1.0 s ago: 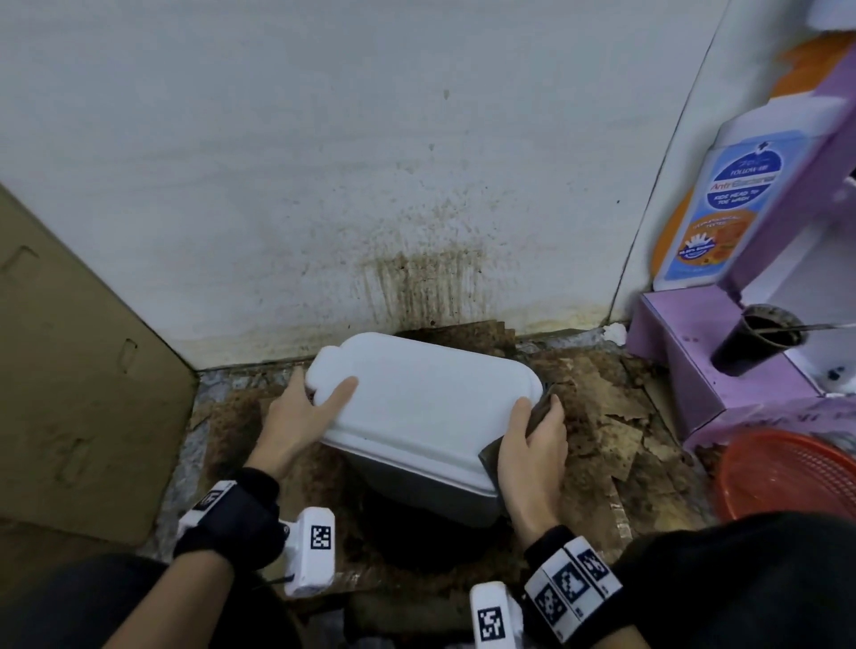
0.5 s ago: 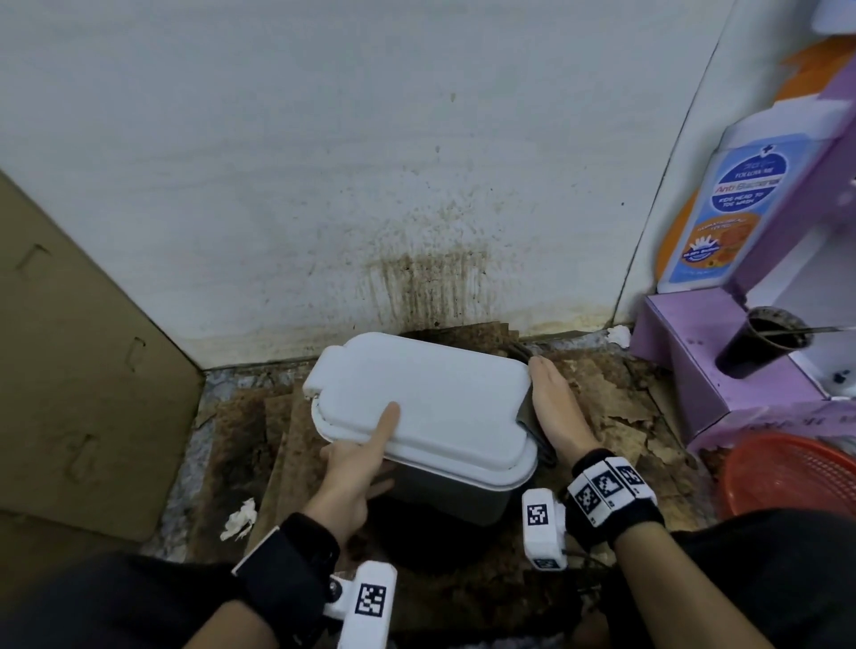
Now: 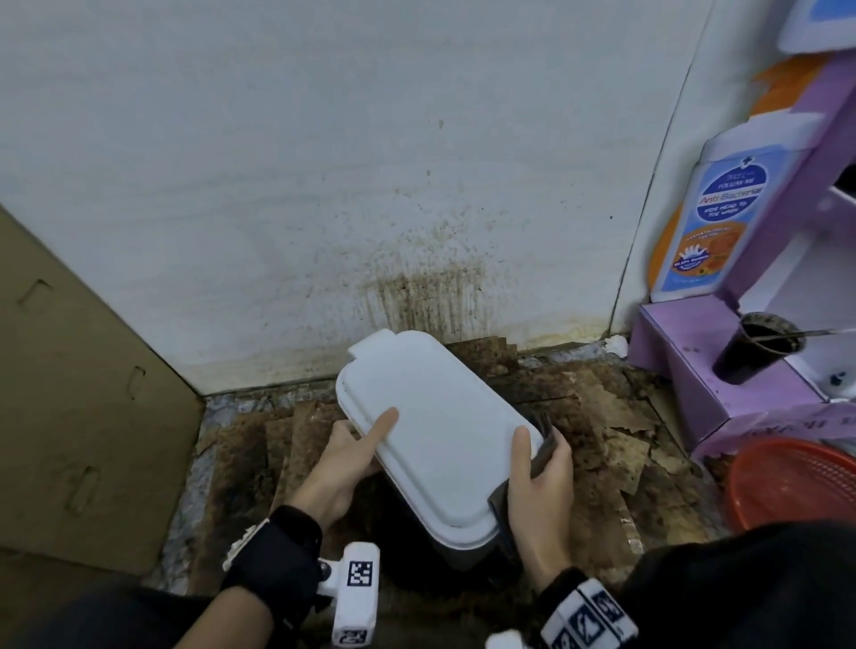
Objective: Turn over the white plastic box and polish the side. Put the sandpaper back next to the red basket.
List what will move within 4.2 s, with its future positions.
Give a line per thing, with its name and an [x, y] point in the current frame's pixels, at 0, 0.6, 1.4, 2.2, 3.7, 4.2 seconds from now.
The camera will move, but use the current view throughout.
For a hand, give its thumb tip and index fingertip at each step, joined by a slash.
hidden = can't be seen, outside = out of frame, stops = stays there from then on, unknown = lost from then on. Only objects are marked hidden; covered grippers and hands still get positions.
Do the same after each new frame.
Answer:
white plastic box: [439, 439] [435, 443] [428, 444] [421, 427] stops
dark sandpaper sheet: [524, 475] [523, 457] [494, 497] [427, 460] [725, 399] outside
left hand: [398, 410]/[382, 419] [428, 443]/[390, 447] [400, 438]/[382, 408] [368, 420]/[383, 403] [624, 373]/[634, 349] [797, 463]/[804, 442]
right hand: [523, 430]/[548, 421] [502, 404]/[503, 398] [504, 443]/[505, 429] [382, 485]/[363, 451] [824, 373]/[821, 416] outside

